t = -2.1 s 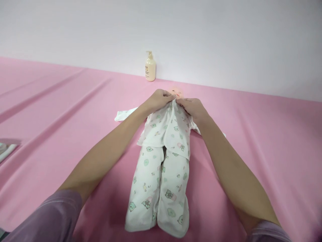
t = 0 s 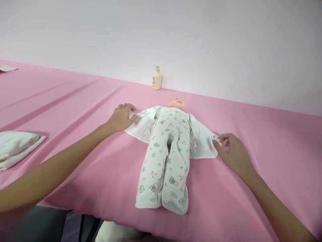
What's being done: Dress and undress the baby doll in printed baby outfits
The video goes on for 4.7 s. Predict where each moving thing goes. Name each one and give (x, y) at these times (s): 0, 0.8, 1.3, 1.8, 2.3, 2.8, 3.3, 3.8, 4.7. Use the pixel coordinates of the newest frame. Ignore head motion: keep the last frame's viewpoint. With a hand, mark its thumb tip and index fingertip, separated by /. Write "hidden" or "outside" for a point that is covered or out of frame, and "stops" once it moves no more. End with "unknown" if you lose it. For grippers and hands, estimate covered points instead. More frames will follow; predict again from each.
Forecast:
left hand: (137, 116)/(136, 112) (142, 106)/(143, 103) outside unknown
right hand: (213, 141)/(219, 141) (201, 129)/(200, 123) outside outside outside outside outside stops

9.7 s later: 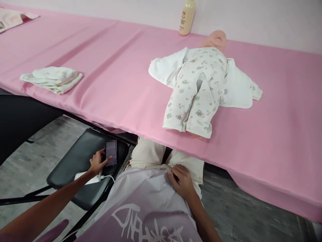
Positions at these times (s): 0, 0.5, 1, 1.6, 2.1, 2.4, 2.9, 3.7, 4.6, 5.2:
left hand: (111, 156)/(105, 149) (115, 156)/(105, 149) (112, 156)/(105, 149) (110, 156)/(105, 149) (104, 154)/(105, 149) (106, 154)/(105, 149) (106, 156)/(105, 149) (106, 155)/(105, 149) (110, 157)/(105, 149) (111, 157)/(105, 149)

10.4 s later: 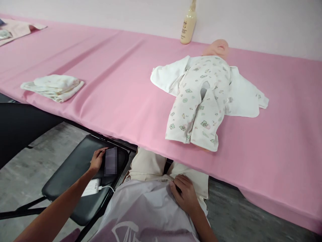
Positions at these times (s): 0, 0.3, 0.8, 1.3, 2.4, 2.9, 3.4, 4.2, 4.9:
left hand: (103, 149)/(107, 149) (105, 151)/(107, 148) (106, 153)/(105, 150) (106, 154)/(105, 150) (106, 154)/(105, 150) (104, 152)/(105, 151) (122, 149)/(120, 154) (187, 229)/(192, 230) (204, 61)/(200, 57)
right hand: (172, 180)/(173, 190) (172, 180)/(174, 190) (172, 180)/(175, 190) (172, 179)/(175, 190) (172, 180)/(177, 190) (173, 180)/(177, 190) (173, 181)/(177, 192) (233, 240)/(210, 229) (241, 70)/(240, 69)

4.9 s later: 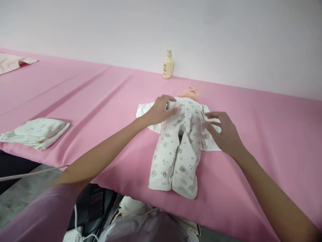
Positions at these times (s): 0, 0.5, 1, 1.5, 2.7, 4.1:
white printed baby pants: (178, 148) (178, 149) (176, 158) (176, 158) (174, 167) (173, 178)
left hand: (177, 108)/(175, 102) (184, 114)/(175, 111) (178, 140)/(173, 128) (171, 152)/(170, 137) (165, 175)/(166, 153) (161, 195)/(165, 169)
right hand: (205, 121)/(206, 116) (190, 112)/(198, 113) (190, 141)/(197, 134) (184, 149)/(193, 131) (178, 172)/(194, 161) (174, 194)/(184, 175)

